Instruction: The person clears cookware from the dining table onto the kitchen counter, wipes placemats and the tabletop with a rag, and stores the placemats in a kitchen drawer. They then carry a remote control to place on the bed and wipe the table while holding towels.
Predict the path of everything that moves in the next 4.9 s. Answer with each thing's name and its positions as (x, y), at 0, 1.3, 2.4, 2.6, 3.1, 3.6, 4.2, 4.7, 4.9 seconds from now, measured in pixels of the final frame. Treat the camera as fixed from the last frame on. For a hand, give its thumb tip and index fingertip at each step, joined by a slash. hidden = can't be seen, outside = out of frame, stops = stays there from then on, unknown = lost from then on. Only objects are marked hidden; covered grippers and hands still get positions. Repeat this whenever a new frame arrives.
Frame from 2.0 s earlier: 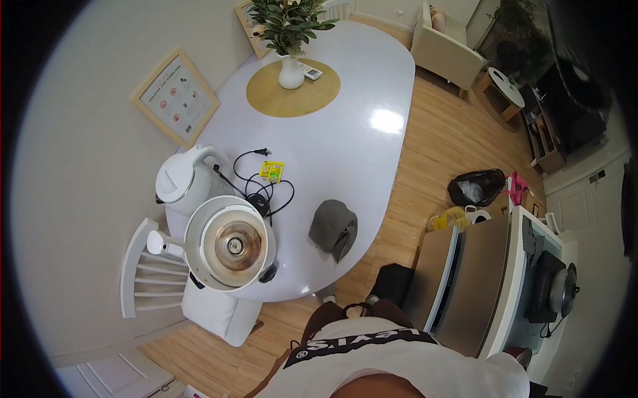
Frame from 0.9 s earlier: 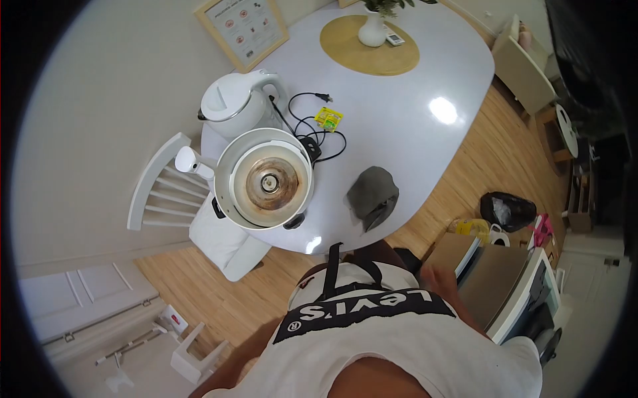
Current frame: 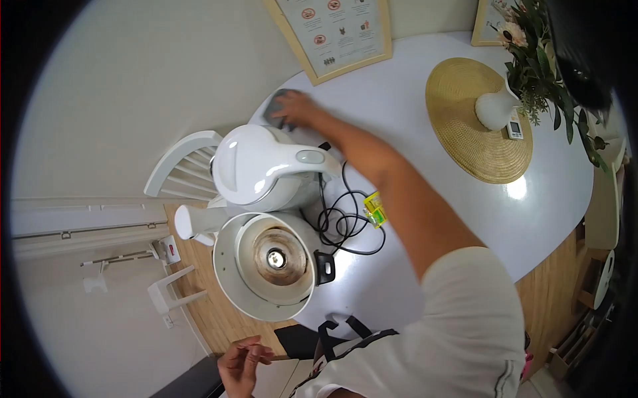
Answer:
gray cleaning rag: (283, 108) (475, 202) (390, 276) (416, 225) (421, 251) (432, 204) (428, 206) (310, 301) (353, 314)
white rice cooker: (267, 265) (267, 265) (281, 268) (284, 270) (323, 281) (283, 289) (249, 287) (250, 285) (283, 290)
white remote control: (514, 126) hidden (233, 309) (235, 314) (261, 324) (231, 331) (212, 334) (207, 329) (230, 332)
left hand: (259, 347)/(258, 335) (540, 175)/(558, 160) (240, 297)/(247, 291) (241, 296)/(247, 295) (275, 305)/(281, 305) (239, 311)/(245, 306) (215, 310)/(220, 308) (210, 310)/(216, 309) (235, 318)/(249, 315)
right hand: (290, 120)/(276, 117) (473, 218)/(476, 202) (378, 302)/(373, 290) (402, 247)/(402, 229) (407, 267)/(405, 253) (428, 225)/(426, 208) (430, 220)/(423, 205) (298, 322)/(289, 309) (337, 334)/(337, 325)

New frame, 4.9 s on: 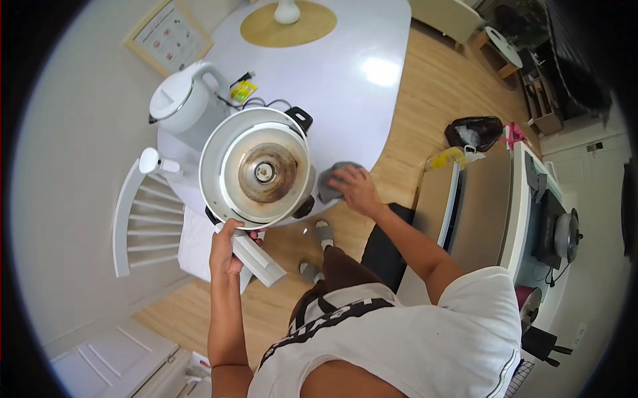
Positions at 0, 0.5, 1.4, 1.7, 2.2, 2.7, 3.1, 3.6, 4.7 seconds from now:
gray cleaning rag: (340, 180) (356, 57) (382, 66) (369, 128) (268, 154) (186, 167) (185, 136) (170, 115) (255, 136)
white rice cooker: (256, 169) (305, 116) (313, 81) stops
white remote control: (253, 256) (319, 179) (336, 138) (255, 227) hidden hidden hidden hidden hidden
white spray bottle: (163, 165) (163, 165) (163, 165) (163, 165) (162, 172) (130, 198) (128, 229) (137, 247) (156, 143)
left hand: (238, 218)/(251, 216) (303, 148)/(306, 151) (322, 102)/(319, 114) (240, 184)/(244, 181) (185, 183)/(163, 164) (152, 196)/(142, 198) (152, 224)/(141, 226) (160, 238)/(152, 241) (176, 146)/(166, 142)
right hand: (342, 191)/(330, 179) (356, 62)/(351, 51) (385, 70)/(379, 59) (371, 135)/(363, 120) (262, 162)/(260, 144) (187, 177)/(177, 166) (186, 142)/(181, 129) (167, 125)/(162, 121) (249, 148)/(248, 131)

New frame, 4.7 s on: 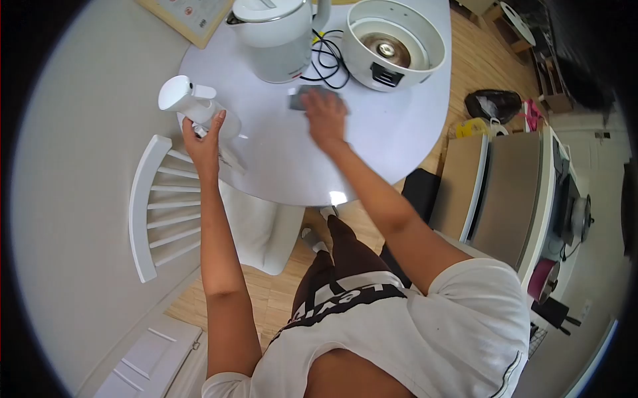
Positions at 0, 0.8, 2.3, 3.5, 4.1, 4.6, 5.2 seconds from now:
gray cleaning rag: (316, 99) (286, 191) hidden hidden hidden hidden hidden
white remote control: hidden (272, 294) (134, 382) (37, 242) (35, 182) (37, 157) (45, 163)
left hand: (224, 111)/(204, 107) (246, 265)/(237, 258) (134, 390)/(134, 385) (36, 247)/(37, 243) (33, 186)/(34, 185) (41, 178)/(42, 179) (63, 199)/(66, 202)
right hand: (308, 112)/(306, 93) (288, 208)/(273, 202) (123, 376)/(126, 372) (40, 245)/(35, 236) (37, 183)/(34, 178) (39, 159)/(36, 155) (46, 163)/(43, 164)

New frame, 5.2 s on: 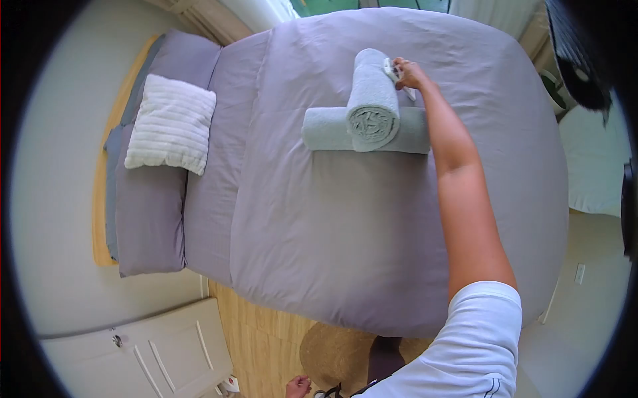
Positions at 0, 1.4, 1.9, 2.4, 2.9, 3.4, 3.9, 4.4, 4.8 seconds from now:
left hand: (311, 379)/(308, 376) outside outside outside outside outside outside outside outside
right hand: (397, 85)/(389, 61) (250, 342)/(250, 340) outside outside outside outside outside outside outside

